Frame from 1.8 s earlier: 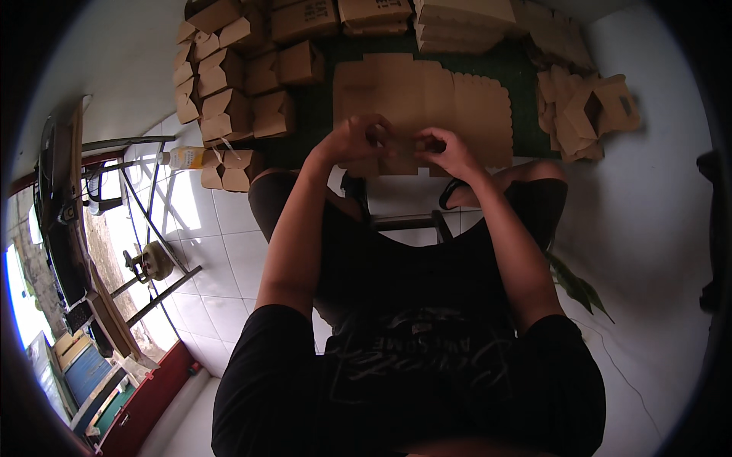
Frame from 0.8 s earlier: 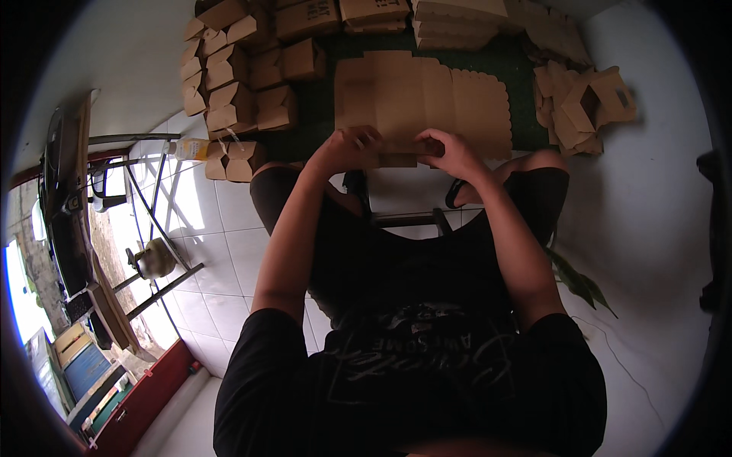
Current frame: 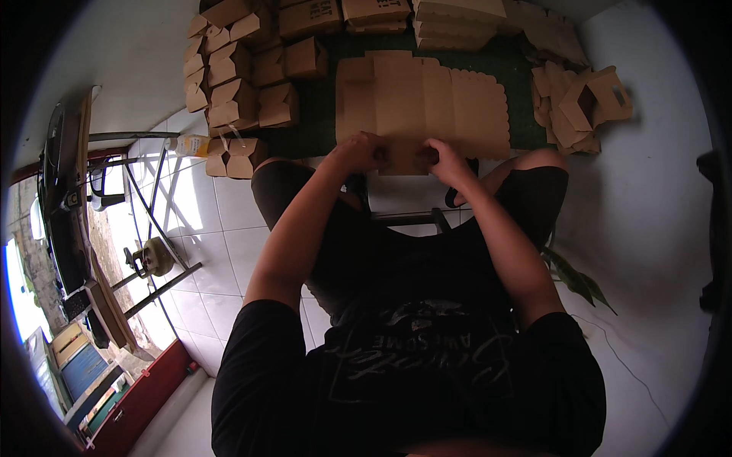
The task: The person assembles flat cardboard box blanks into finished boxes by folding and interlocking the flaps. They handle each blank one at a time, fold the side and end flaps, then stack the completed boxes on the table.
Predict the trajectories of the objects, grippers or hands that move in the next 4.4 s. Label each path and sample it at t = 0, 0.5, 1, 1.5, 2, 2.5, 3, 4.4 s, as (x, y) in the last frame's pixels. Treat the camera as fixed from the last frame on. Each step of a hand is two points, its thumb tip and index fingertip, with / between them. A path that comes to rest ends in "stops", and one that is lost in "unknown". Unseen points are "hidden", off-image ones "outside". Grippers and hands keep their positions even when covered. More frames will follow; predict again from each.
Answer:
left hand: (383, 162)/(386, 156) (384, 126)/(379, 88) (386, 133)/(371, 70) (390, 123)/(374, 72) (390, 120)/(390, 89) (392, 127)/(388, 97) (394, 125)/(386, 103) (383, 122)/(381, 104)
right hand: (421, 163)/(421, 150) (422, 125)/(425, 111) (406, 99)/(403, 63) (409, 89)/(399, 82) (419, 118)/(402, 100) (413, 115)/(408, 100) (403, 119)/(406, 101) (413, 115)/(413, 102)

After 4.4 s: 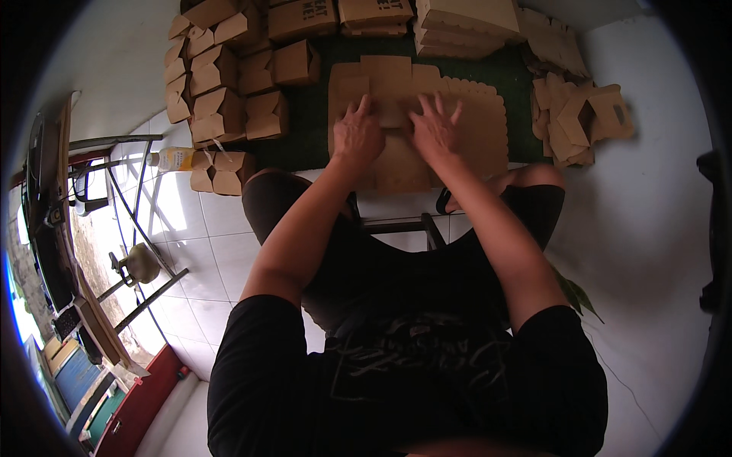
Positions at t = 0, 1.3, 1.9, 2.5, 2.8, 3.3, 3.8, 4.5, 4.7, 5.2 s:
left hand: (377, 131)/(375, 112) (378, 94)/(368, 83) (385, 91)/(386, 66) (393, 86)/(390, 78) (393, 83)/(387, 80) (389, 87)/(385, 84) (385, 88)/(383, 86) (371, 93)/(367, 81) stops
right hand: (408, 124)/(408, 109) (412, 88)/(414, 85) (407, 81)/(402, 77) (404, 89)/(398, 78) (399, 84)/(398, 77) (400, 84)/(402, 80) stops

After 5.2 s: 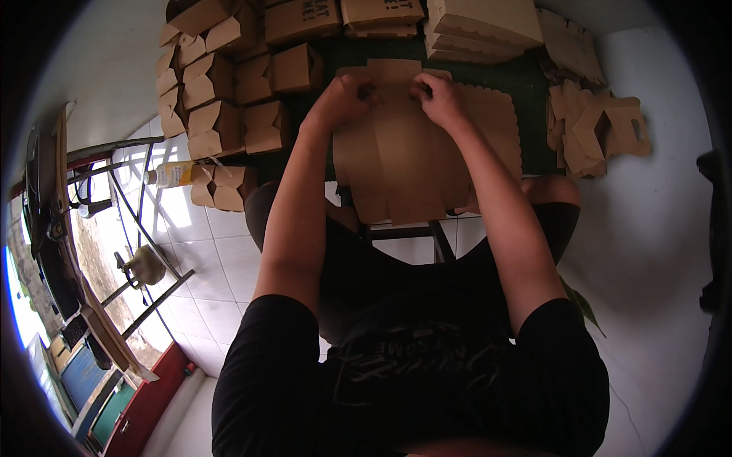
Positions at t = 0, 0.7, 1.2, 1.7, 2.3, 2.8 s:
right hand: (414, 92)/(414, 84) (394, 92)/(389, 81) (390, 92)/(391, 78) (395, 95)/(393, 77) (388, 105)/(391, 93) (386, 106)/(388, 93)

